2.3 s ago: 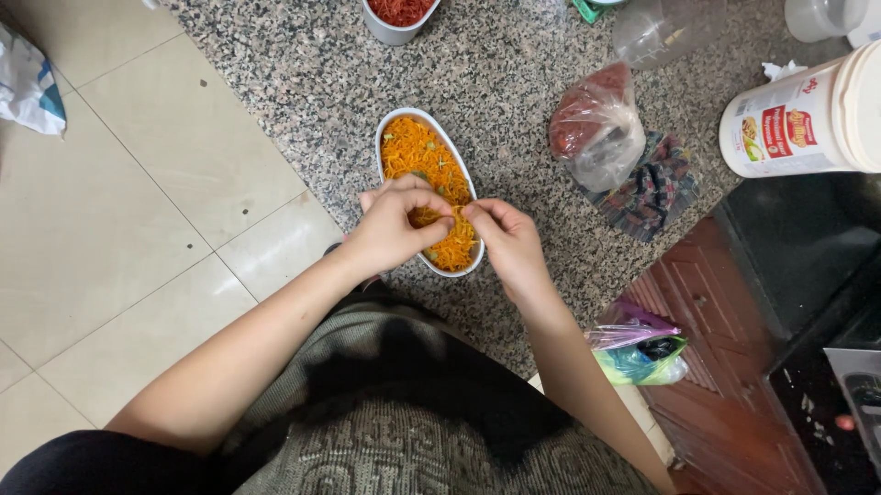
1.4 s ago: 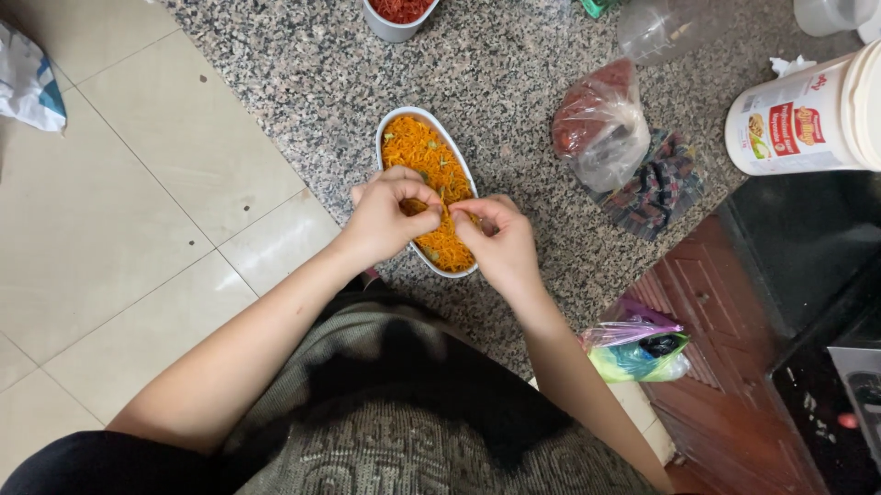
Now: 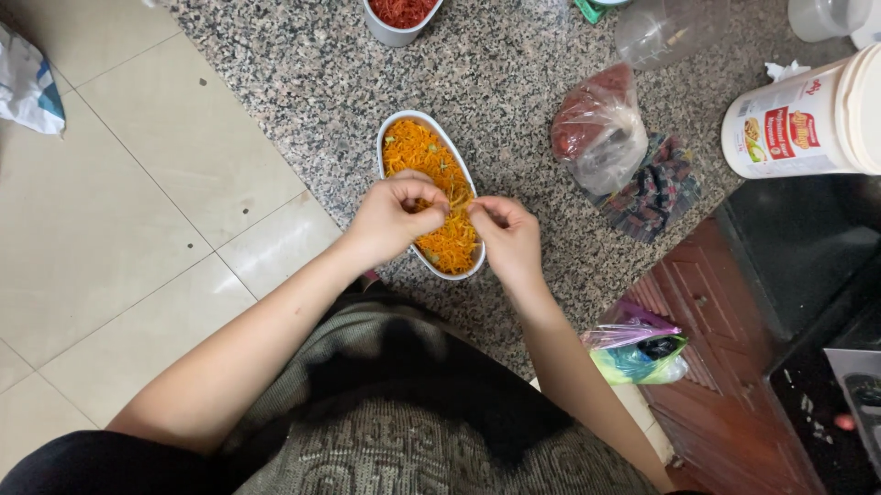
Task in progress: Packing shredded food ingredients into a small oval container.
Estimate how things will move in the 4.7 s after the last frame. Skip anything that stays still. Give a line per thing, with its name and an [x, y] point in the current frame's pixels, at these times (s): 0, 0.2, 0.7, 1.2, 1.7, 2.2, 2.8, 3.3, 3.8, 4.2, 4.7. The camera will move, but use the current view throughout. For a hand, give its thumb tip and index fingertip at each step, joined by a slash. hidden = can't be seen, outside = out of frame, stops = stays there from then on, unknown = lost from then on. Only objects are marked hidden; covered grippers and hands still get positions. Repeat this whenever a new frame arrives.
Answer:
pinch of yellow-orange food shreds: [458, 206] [458, 204] [450, 209] [450, 207] [451, 209] [453, 211] [459, 201] [452, 209] [450, 201] [430, 207] [430, 207]
left hand: [442, 213]/[442, 210] [438, 207]/[438, 207] [442, 214]/[437, 209] [441, 210]/[437, 207] [442, 216]/[438, 212] [447, 223]/[439, 212] [440, 202]/[436, 198] [447, 219]/[441, 211] [436, 205]/[434, 200] [423, 207]/[413, 203] [385, 182]/[384, 171]
right hand: [473, 210]/[470, 206] [476, 212]/[473, 208] [457, 214]/[458, 209] [460, 215]/[458, 208] [456, 214]/[458, 210] [458, 217]/[462, 209] [474, 209]/[470, 206] [457, 217]/[458, 212] [464, 212]/[466, 198] [454, 210]/[458, 205] [455, 234]/[440, 223]

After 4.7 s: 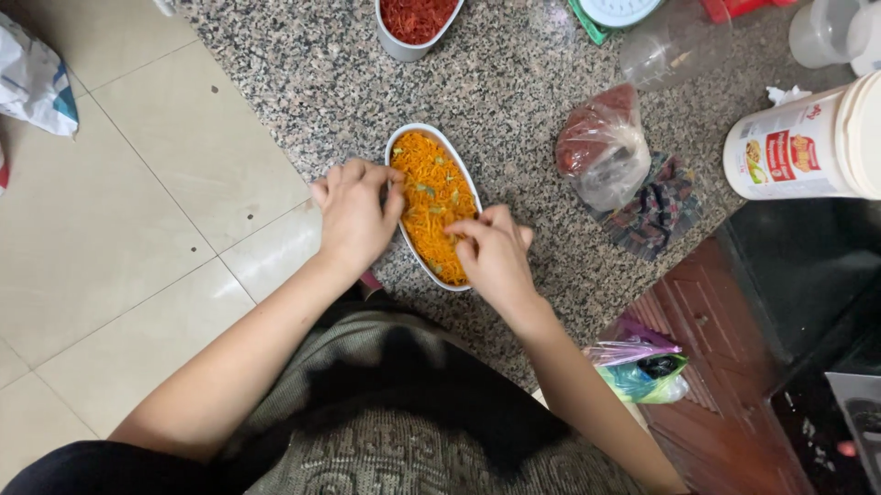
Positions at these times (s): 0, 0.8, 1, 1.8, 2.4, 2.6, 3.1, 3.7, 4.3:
clump of orange food shreds: hidden hidden hidden [441, 165] [441, 169] [450, 183] [458, 191] [459, 200] [459, 200]
left hand: [398, 192]/[397, 181] [387, 193]/[391, 175] [392, 195]/[394, 178] [429, 202]/[411, 186] [421, 194]/[418, 179] [444, 197]/[437, 187] [445, 203]/[447, 200] [451, 210]/[449, 201] [445, 202]/[450, 201]
right hand: [464, 244]/[450, 233] [420, 146]/[435, 138] [423, 155]/[433, 146] [436, 164]/[439, 154] [448, 170]/[450, 165] [460, 189]/[457, 184] [473, 197]/[475, 183] [464, 207]/[471, 199] [470, 215]/[473, 204]

